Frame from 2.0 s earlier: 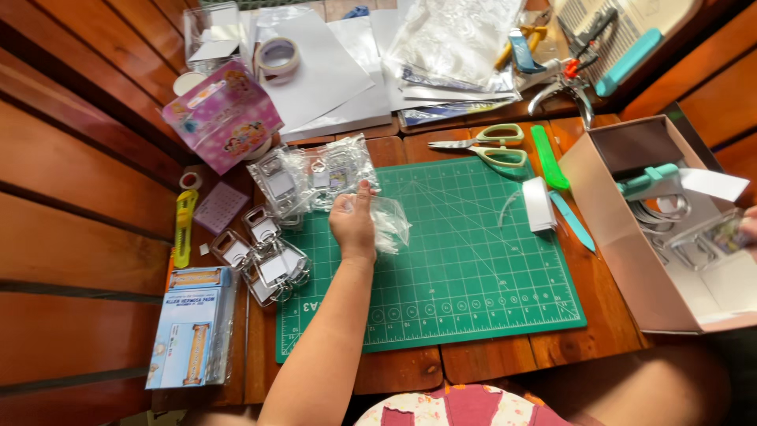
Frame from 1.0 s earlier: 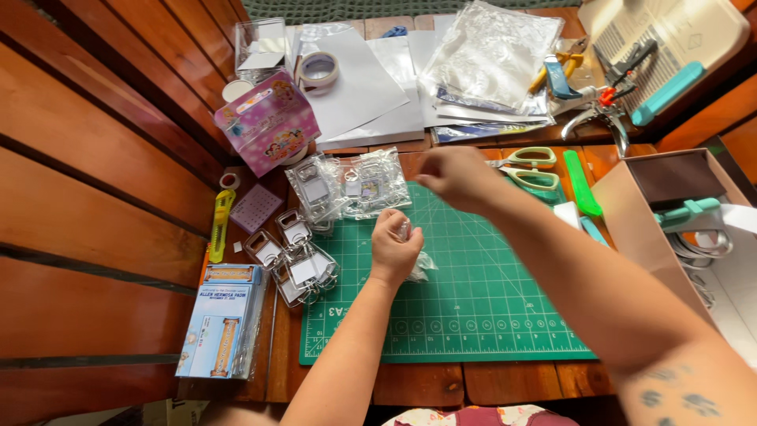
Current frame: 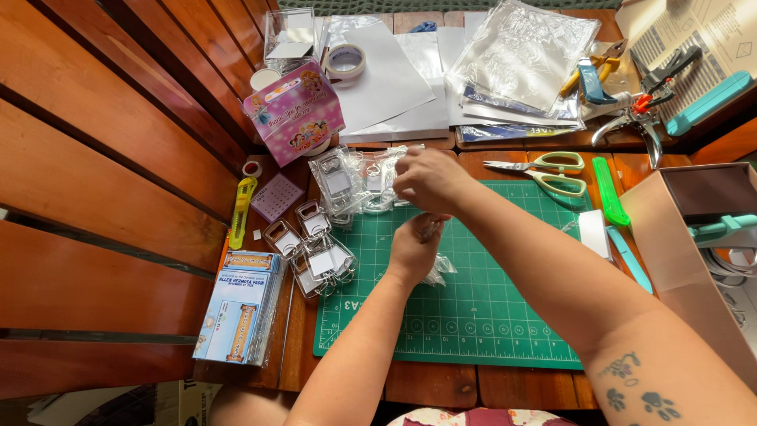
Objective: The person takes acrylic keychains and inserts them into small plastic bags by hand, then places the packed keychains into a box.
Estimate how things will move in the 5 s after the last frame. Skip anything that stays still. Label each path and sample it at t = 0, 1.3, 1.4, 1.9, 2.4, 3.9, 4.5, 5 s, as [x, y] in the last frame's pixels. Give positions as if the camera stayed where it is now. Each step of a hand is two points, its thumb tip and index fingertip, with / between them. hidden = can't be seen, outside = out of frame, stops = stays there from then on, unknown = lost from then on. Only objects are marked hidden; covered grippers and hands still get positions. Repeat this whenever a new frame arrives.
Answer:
bunch of clear plastic bags and strips: [439, 266] [476, 253] [473, 251] [465, 239] [464, 241] [438, 232] [436, 257] [435, 257]
bagged acrylic keychain: [396, 178] [464, 204] [462, 201] [461, 196] [467, 202] [562, 205] [737, 315] hidden
left hand: [441, 221]/[446, 222] [471, 193]/[469, 194] [468, 192]/[467, 192] [469, 178]/[463, 187] [466, 186]/[468, 198] [419, 193]/[414, 211] [439, 210]/[421, 229] [444, 208]/[431, 222]
right hand: [402, 191]/[406, 198] [473, 196]/[474, 185] [476, 197]/[475, 176] [470, 190]/[478, 172] [470, 197]/[484, 183] [598, 202]/[589, 193] [738, 312]/[737, 299] [659, 183]/[659, 169]

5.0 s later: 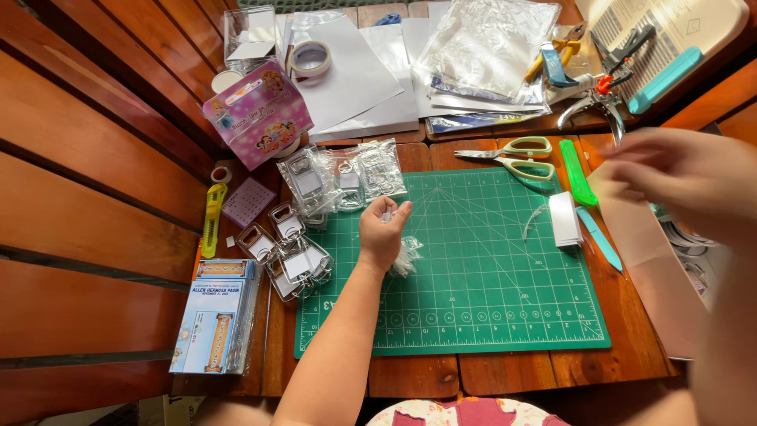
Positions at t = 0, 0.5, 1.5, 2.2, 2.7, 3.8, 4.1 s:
bunch of clear plastic bags and strips: [406, 252] [403, 252] [406, 248] [407, 248] [416, 236] [426, 231] [406, 231]
bagged acrylic keychain: [380, 168] [379, 169] [415, 182] [417, 182] [417, 185] [424, 183] [419, 180]
left hand: [411, 202]/[399, 217] [404, 201]/[397, 209] [404, 199]/[398, 204] [407, 203]/[400, 207] [422, 171]/[416, 185] [430, 180]/[427, 179] [387, 179]/[385, 179]
right hand: [609, 164]/[609, 150] [364, 157]/[370, 139] [447, 180]/[449, 166] [434, 172]/[437, 161] [435, 183]/[450, 171] [426, 192]/[426, 173] [437, 182]/[439, 166]

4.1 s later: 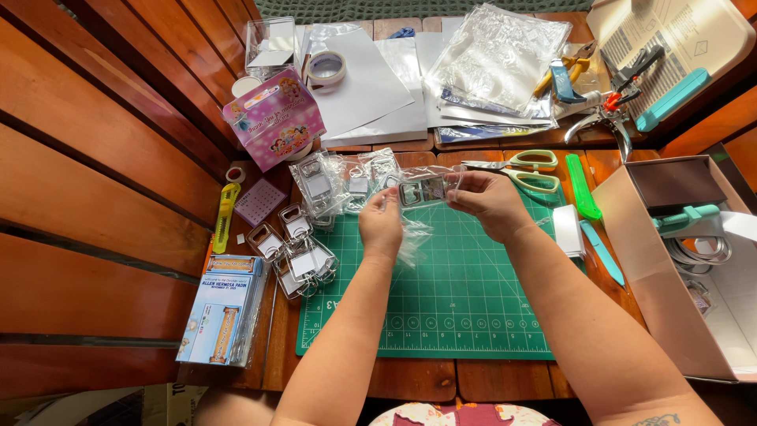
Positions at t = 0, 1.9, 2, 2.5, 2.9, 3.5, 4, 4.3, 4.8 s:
bunch of clear plastic bags and strips: [412, 239] [397, 229] [396, 229] [407, 235] [424, 243] [429, 243] [433, 242] [435, 254] [435, 231]
bagged acrylic keychain: [426, 189] [709, 303] stops
bagged acrylic keychain: [388, 182] [396, 191] [393, 189] [398, 179] [410, 186] [416, 188] [414, 189] [430, 191] [435, 193]
left hand: [395, 188]/[393, 188] [403, 208]/[376, 197] [399, 206]/[377, 196] [410, 190]/[413, 186] [428, 193]/[421, 192] [433, 191]/[424, 192] [431, 194]/[425, 193] [449, 209]/[441, 222] [442, 175]/[437, 179]

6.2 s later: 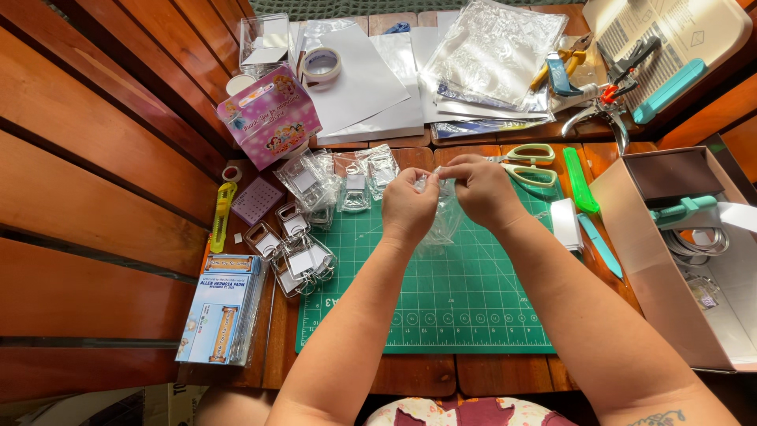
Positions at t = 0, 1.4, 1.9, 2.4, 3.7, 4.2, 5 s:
bunch of clear plastic bags and strips: [440, 228] [396, 209] [370, 218] [393, 212] [407, 226] [422, 232] [440, 225]
bagged acrylic keychain: [440, 193] [700, 204] [720, 298] [711, 296] stops
bagged acrylic keychain: [380, 168] [380, 168] [380, 168] [387, 169] [432, 180] [436, 205] [442, 192]
left hand: [437, 178]/[436, 180] [390, 184]/[372, 187] [377, 180]/[373, 185] [396, 194]/[388, 188] [408, 198]/[406, 201] [440, 180]/[435, 185] [438, 178]/[436, 180]
right hand: [454, 177]/[437, 174] [732, 202]/[731, 183] [727, 292]/[725, 273] [740, 247]/outside [461, 179]/[461, 168] [443, 181]/[462, 165] [462, 173]/[442, 174]

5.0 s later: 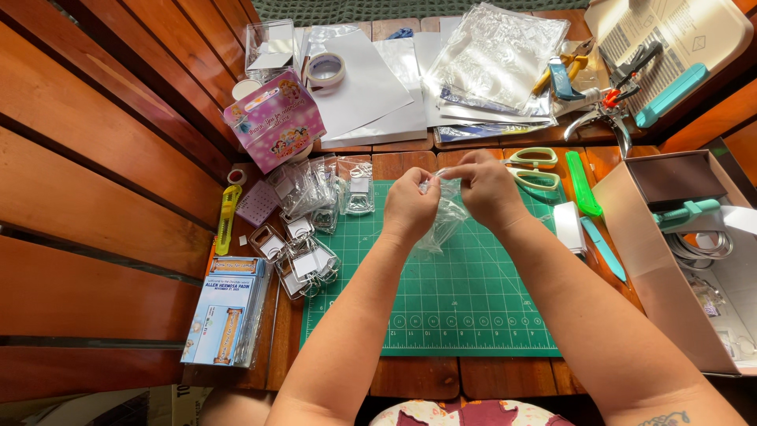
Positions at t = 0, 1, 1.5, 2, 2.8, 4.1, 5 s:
bunch of clear plastic bags and strips: [440, 227] [432, 221] [418, 216] [360, 197] [390, 204] [434, 225] [438, 224]
bagged acrylic keychain: [442, 195] [457, 186] [558, 171] [742, 310] hidden [720, 305] [720, 305]
bagged acrylic keychain: [358, 187] [358, 187] [358, 187] [363, 186] [396, 172] [433, 185] [437, 192]
left hand: [438, 181]/[436, 184] [421, 177]/[421, 182] [416, 188]/[404, 198] [367, 175]/[344, 175] [387, 160]/[383, 161] [435, 174]/[432, 180] [433, 172]/[436, 178]
right hand: [463, 177]/[443, 178] [480, 181]/[481, 180] [597, 155]/[590, 158] outside [652, 172]/[639, 158] [438, 180]/[441, 184] [437, 178]/[440, 179]

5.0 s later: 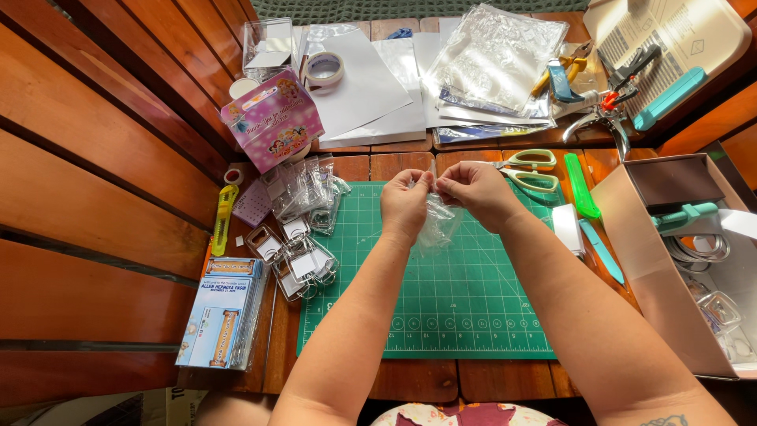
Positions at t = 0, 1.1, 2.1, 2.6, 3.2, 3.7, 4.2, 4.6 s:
bunch of clear plastic bags and strips: [436, 227] [442, 230] [412, 226] [404, 203] [289, 192] [287, 195] [292, 197] [404, 245]
bagged acrylic keychain: [435, 195] [441, 195] [426, 179] [508, 175] [738, 310] [719, 312] stops
left hand: [431, 175]/[434, 181] [438, 179]/[435, 187] [408, 173]/[401, 183] [384, 173]/[375, 188] [310, 197]/[274, 175] [289, 194]/[291, 191] [286, 167]/[283, 165] [432, 205]/[428, 203]
right hand: [436, 181]/[439, 182] [450, 181]/[440, 172] [442, 187]/[447, 178] [543, 174]/[537, 175] [752, 314]/[756, 309] [705, 328]/[714, 322] [678, 236]/[681, 218] [437, 225]/[410, 166]

